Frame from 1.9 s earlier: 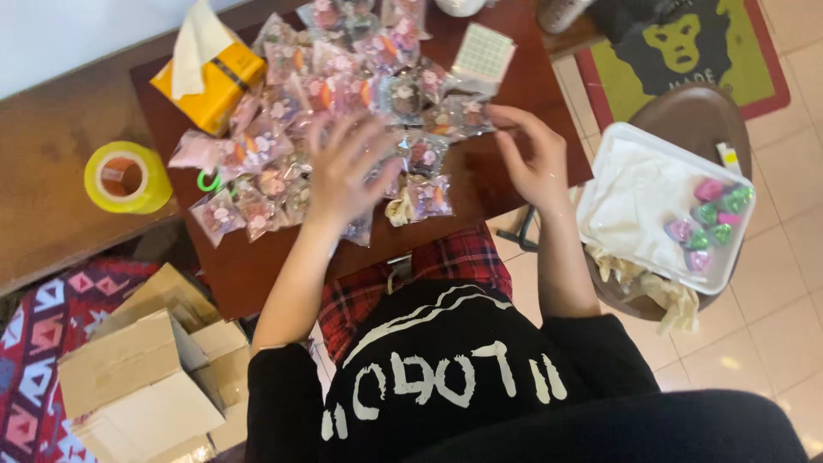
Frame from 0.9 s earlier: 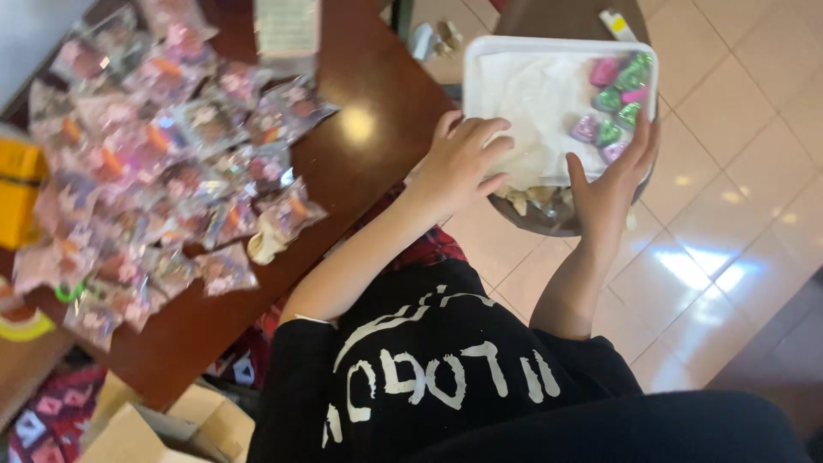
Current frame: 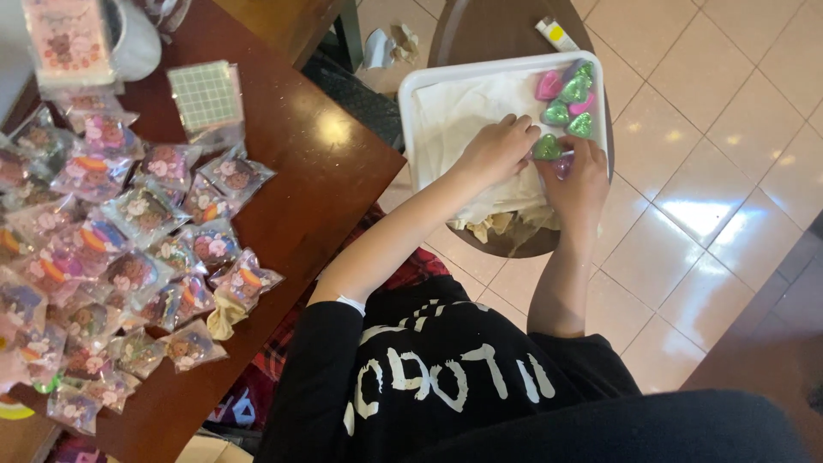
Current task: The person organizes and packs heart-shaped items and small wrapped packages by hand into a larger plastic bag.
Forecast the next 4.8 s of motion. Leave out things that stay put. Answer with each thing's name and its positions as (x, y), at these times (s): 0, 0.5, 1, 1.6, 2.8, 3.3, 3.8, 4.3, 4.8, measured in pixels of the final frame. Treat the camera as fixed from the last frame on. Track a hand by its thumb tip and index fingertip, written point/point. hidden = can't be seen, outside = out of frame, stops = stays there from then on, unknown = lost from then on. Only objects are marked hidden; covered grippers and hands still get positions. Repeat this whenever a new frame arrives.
shiny green heart: (548, 148) (448, 166) (257, 260) (257, 252) stops
light pink heart: (465, 182) (369, 226) (255, 277) (260, 292) stops
light pink heart: (562, 167) (481, 173) (402, 204) (312, 239) stops
pale green heart: (574, 90) (574, 90) (574, 90) (574, 90) (332, 223) (293, 222) (236, 233) (120, 258) (135, 270)
crumpled cream tissue: (225, 315) (225, 315) (225, 315) (225, 315) (225, 315) (232, 329) (239, 342) (162, 332) (164, 295)
left hand: (523, 161)/(530, 138) (433, 191)/(433, 155) (263, 276)/(233, 247) (384, 230)/(356, 178) (330, 269)/(301, 240) (278, 316)/(242, 307) (243, 357)/(214, 342) (131, 357)/(124, 345) (115, 315)/(107, 316)
right hand: (537, 161)/(560, 143) (458, 185)/(464, 154) (275, 264)/(243, 240) (407, 215)/(405, 165) (343, 239)/(315, 213) (310, 236)/(270, 211) (249, 246)/(209, 225) (148, 273)/(84, 263) (122, 266)/(112, 269)

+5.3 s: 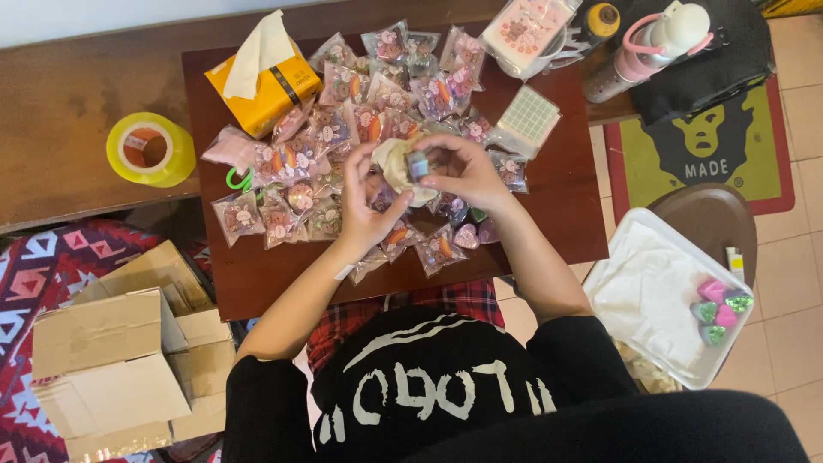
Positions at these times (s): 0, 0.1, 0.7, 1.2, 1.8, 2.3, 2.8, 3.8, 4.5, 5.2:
pale green heart: (418, 165) (415, 163) (413, 166) (393, 165) (389, 163) (391, 167) (394, 166) (408, 194) (476, 104) (479, 105)
crumpled cream tissue: (396, 167) (394, 164) (404, 165) (390, 178) (417, 152) (392, 170) (399, 163) (401, 196) (452, 103) (454, 103)
left hand: (410, 191)/(377, 146) (405, 188)/(372, 143) (408, 189)/(400, 155) (400, 188)/(374, 145) (403, 181)/(380, 142) (402, 183)/(369, 141) (399, 184)/(377, 145) (411, 211)/(415, 174) (436, 273)/(419, 235) (430, 259)/(425, 230)
right hand: (422, 185)/(416, 149) (420, 184)/(415, 147) (418, 190)/(427, 127) (414, 197)/(415, 123) (433, 155)/(433, 121) (416, 178)/(415, 160) (420, 170)/(411, 140) (425, 193)/(414, 172) (503, 96)/(491, 86) (503, 97)/(492, 84)

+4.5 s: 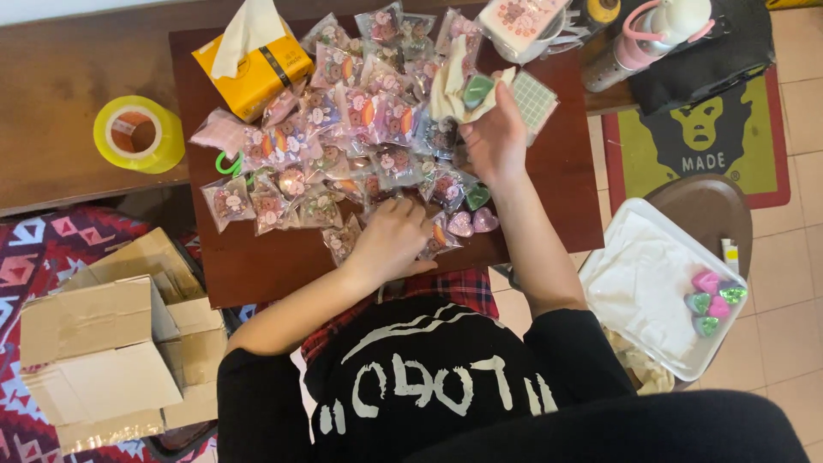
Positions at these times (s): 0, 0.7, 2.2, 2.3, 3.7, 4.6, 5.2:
pale green heart: (477, 91) (479, 91) (428, 139) (420, 160) (373, 218) (368, 206) (389, 176)
crumpled cream tissue: (453, 90) (454, 90) (448, 126) (441, 146) (395, 205) (393, 229) (393, 229)
clear packet with orange print: (440, 234) (435, 231) (401, 226) (401, 226) (423, 209) (414, 214) (415, 222)
left hand: (434, 265)/(416, 226) (428, 251)/(423, 221) (445, 163)/(427, 102) (443, 185)/(427, 128) (387, 224)/(379, 194) (381, 215)/(370, 190) (410, 191)/(390, 150)
right hand: (505, 84)/(492, 73) (505, 85)/(494, 72) (446, 151)/(450, 130) (439, 170)/(431, 143) (425, 223)/(426, 187) (418, 232)/(423, 197) (527, 107)/(551, 66)

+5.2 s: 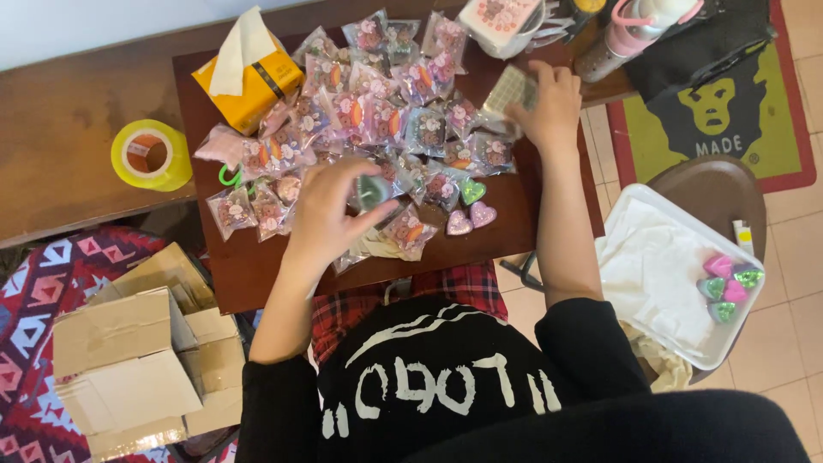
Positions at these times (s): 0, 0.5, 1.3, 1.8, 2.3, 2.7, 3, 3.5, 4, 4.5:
pale green heart: (372, 192) (432, 160) (482, 115) (494, 106) (496, 112) (480, 111) (466, 88) (457, 92) (444, 96) (427, 103)
green checkered bag: (509, 93) (505, 94) (500, 97) (511, 87) (516, 99) (523, 88) (525, 91) (537, 98) (537, 102) (463, 69)
stack of checkered bags: (505, 103) (503, 106) (509, 110) (518, 111) (517, 111) (519, 100) (519, 103) (526, 116) (519, 114) (511, 112)
left hand: (394, 205)/(370, 167) (452, 180)/(443, 152) (497, 137)/(490, 109) (506, 128)/(502, 105) (507, 134)/(501, 109) (488, 130)/(473, 112) (474, 112)/(455, 89) (524, 115)/(514, 102) (507, 128)/(501, 117) (442, 128)/(440, 97)
right hand: (513, 108)/(532, 67) (529, 78)/(531, 69) (521, 85)/(510, 82) (518, 98)/(526, 73) (519, 103)/(530, 87) (512, 108)/(528, 88) (510, 106)/(529, 81) (508, 112)/(518, 92) (507, 113)/(522, 86) (519, 102)/(521, 84)

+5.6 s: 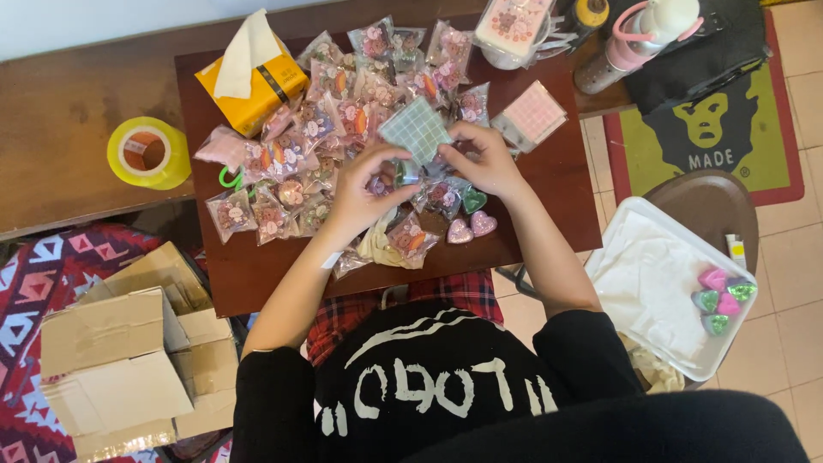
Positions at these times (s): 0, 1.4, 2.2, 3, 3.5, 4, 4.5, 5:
pale green heart: (405, 172) (427, 141) (428, 147) (434, 150) hidden hidden hidden hidden
green checkered bag: (417, 130) (377, 134) (396, 156) (415, 168) (401, 165) (401, 165) (402, 167) (415, 156)
left hand: (417, 189)/(410, 158) (384, 158)/(350, 137) (402, 169)/(389, 148) (414, 178)/(390, 181) (410, 173)/(398, 147) (415, 177)/(404, 146) (413, 180)/(401, 155) (402, 170)/(397, 152)
right hand: (442, 150)/(444, 150) (424, 164)/(438, 115) (442, 148)/(444, 146) (451, 143)/(442, 153) (442, 150)/(433, 150) (431, 163)/(430, 139) (428, 168)/(432, 157) (442, 156)/(454, 132)

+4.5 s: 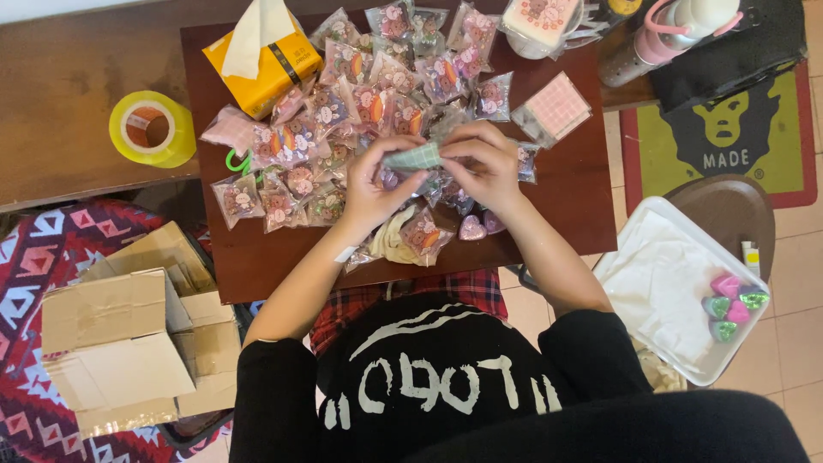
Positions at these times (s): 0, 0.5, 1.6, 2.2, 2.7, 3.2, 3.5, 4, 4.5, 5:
green checkered bag: (413, 158) (426, 148) (428, 164) (431, 171) (429, 161) (431, 167) (431, 165) (429, 165) (425, 161) (451, 127)
left hand: (423, 172)/(412, 146) (411, 161)/(407, 142) (420, 167)/(409, 140) (418, 172)/(407, 164) (414, 161)/(405, 156) (413, 162)/(413, 140) (407, 163)/(409, 154) (404, 158)/(406, 148) (405, 155)/(405, 140) (379, 136)/(361, 102)
right hand: (439, 161)/(444, 150) (454, 149)/(469, 125) (448, 154)/(453, 144) (452, 159)/(455, 136) (454, 147)/(457, 139) (456, 148)/(452, 140) (458, 153)/(458, 157) (458, 153)/(453, 157) (453, 157)/(448, 152) (473, 128)/(487, 115)

